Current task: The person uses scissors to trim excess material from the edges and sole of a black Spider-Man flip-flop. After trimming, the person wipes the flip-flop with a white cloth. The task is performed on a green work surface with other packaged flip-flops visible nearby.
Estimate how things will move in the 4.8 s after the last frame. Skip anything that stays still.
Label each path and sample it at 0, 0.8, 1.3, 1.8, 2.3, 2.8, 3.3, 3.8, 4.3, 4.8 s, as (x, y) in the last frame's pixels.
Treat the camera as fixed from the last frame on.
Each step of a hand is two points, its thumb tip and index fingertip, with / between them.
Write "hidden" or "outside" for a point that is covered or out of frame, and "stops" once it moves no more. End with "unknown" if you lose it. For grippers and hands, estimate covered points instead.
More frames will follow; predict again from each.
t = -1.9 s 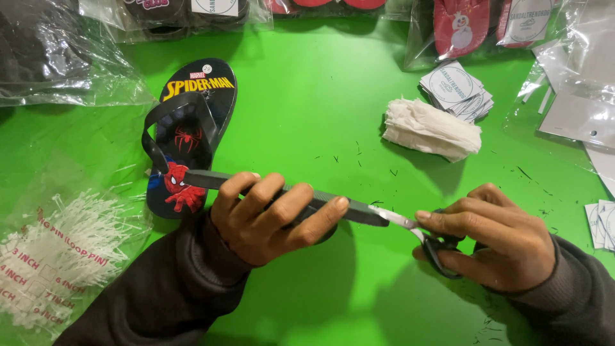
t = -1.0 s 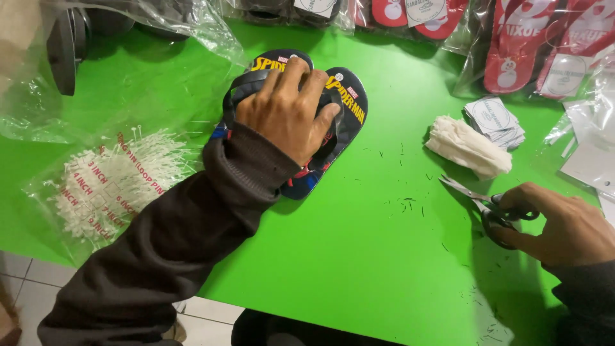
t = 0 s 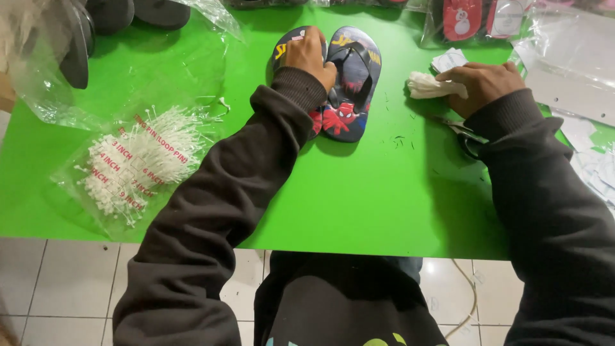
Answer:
black Spider-Man flip-flop: (350, 85) (362, 82) (360, 74) (366, 66) (364, 66) (361, 70) (363, 52) (353, 39) stops
black Spider-Man flip-flop: (293, 75) (304, 75) (302, 64) (303, 70) (303, 70) (303, 70) (303, 70) (306, 81) stops
white cloth: (435, 87) (376, 69) (378, 71) (356, 82) (361, 73) (359, 77) (362, 90) (301, 107) (308, 163) (342, 25)
left hand: (322, 64)/(320, 45) (347, 57)/(354, 41) (347, 52)/(354, 36) (360, 47)/(364, 41) (364, 46)/(366, 40) (361, 51)/(364, 41) (369, 24)/(360, 14) (304, 61)/(304, 47) (305, 51)/(304, 47) (317, 84)/(286, 44)
right hand: (449, 96)/(443, 79) (390, 81)/(386, 77) (392, 80)/(386, 80) (374, 96)/(363, 87) (385, 84)/(364, 71) (376, 91)/(363, 82) (391, 102)/(367, 88) (319, 120)/(305, 106) (328, 159)/(307, 165) (368, 22)/(354, 15)

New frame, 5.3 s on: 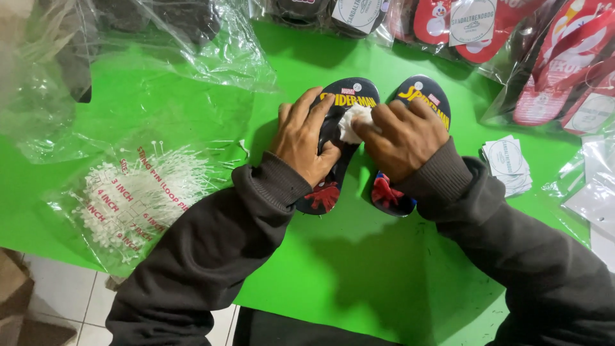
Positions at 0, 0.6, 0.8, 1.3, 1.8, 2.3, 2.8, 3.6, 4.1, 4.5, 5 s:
black Spider-Man flip-flop: (407, 146) (407, 146) (407, 146) (407, 146) (407, 146) (383, 171) (366, 137) (387, 101) (386, 102) (392, 101) (398, 111)
black Spider-Man flip-flop: (334, 146) (326, 128) (329, 128) (326, 127) (327, 125) (333, 120) (287, 148) (311, 89) (315, 94) (314, 90) (323, 100)
white cloth: (356, 124) (324, 101) (356, 101) (361, 92) (459, 91) (460, 70) (434, 90) (400, 116) (456, 307) (429, 121) (424, 300)
left hand: (326, 146)/(331, 97) (345, 133)/(359, 123) (335, 126)/(351, 121) (345, 133)/(338, 113) (383, 156)/(350, 90) (360, 136)/(371, 104) (301, 64)/(298, 24) (341, 55)/(335, 20) (342, 55)/(333, 27) (344, 43)/(333, 11) (359, 54)/(347, 22)
right hand: (369, 130)/(365, 130) (346, 112)/(329, 102) (377, 111)/(363, 104) (380, 98)/(365, 100) (465, 96)/(467, 87) (467, 79)/(471, 62) (370, 122)/(354, 112) (411, 127)/(403, 122) (475, 299)/(461, 302) (454, 128)/(443, 121) (437, 292)/(428, 299)

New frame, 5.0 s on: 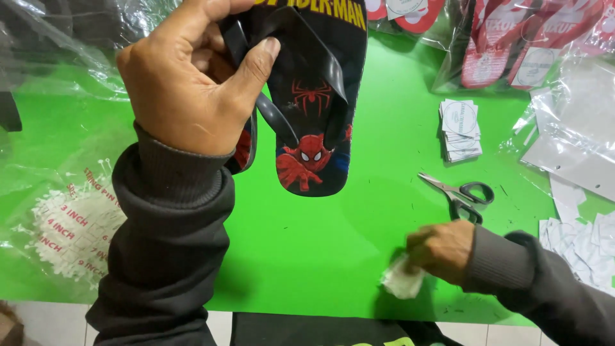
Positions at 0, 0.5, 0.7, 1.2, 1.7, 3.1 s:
black Spider-Man flip-flop: (312, 90) (320, 89) (317, 90) (323, 101) (349, 106) (359, 141)
black Spider-Man flip-flop: (238, 90) (236, 85) (237, 86) (243, 91) (262, 82) (282, 112)
white cloth: (404, 276) (365, 83) (383, 139) (429, 277) (386, 251) (411, 205)
left hand: (273, 38)/(251, 7) (272, 33)/outside (274, 38)/outside (283, 44)/(262, 17) (315, 78)/(305, 48) (320, 103)/(313, 93)
right hand: (414, 266)/(407, 274) (366, 90)/(362, 90) (313, 169)/(295, 145) (435, 275)/(432, 281) (402, 243)/(385, 248) (435, 204)/(425, 206)

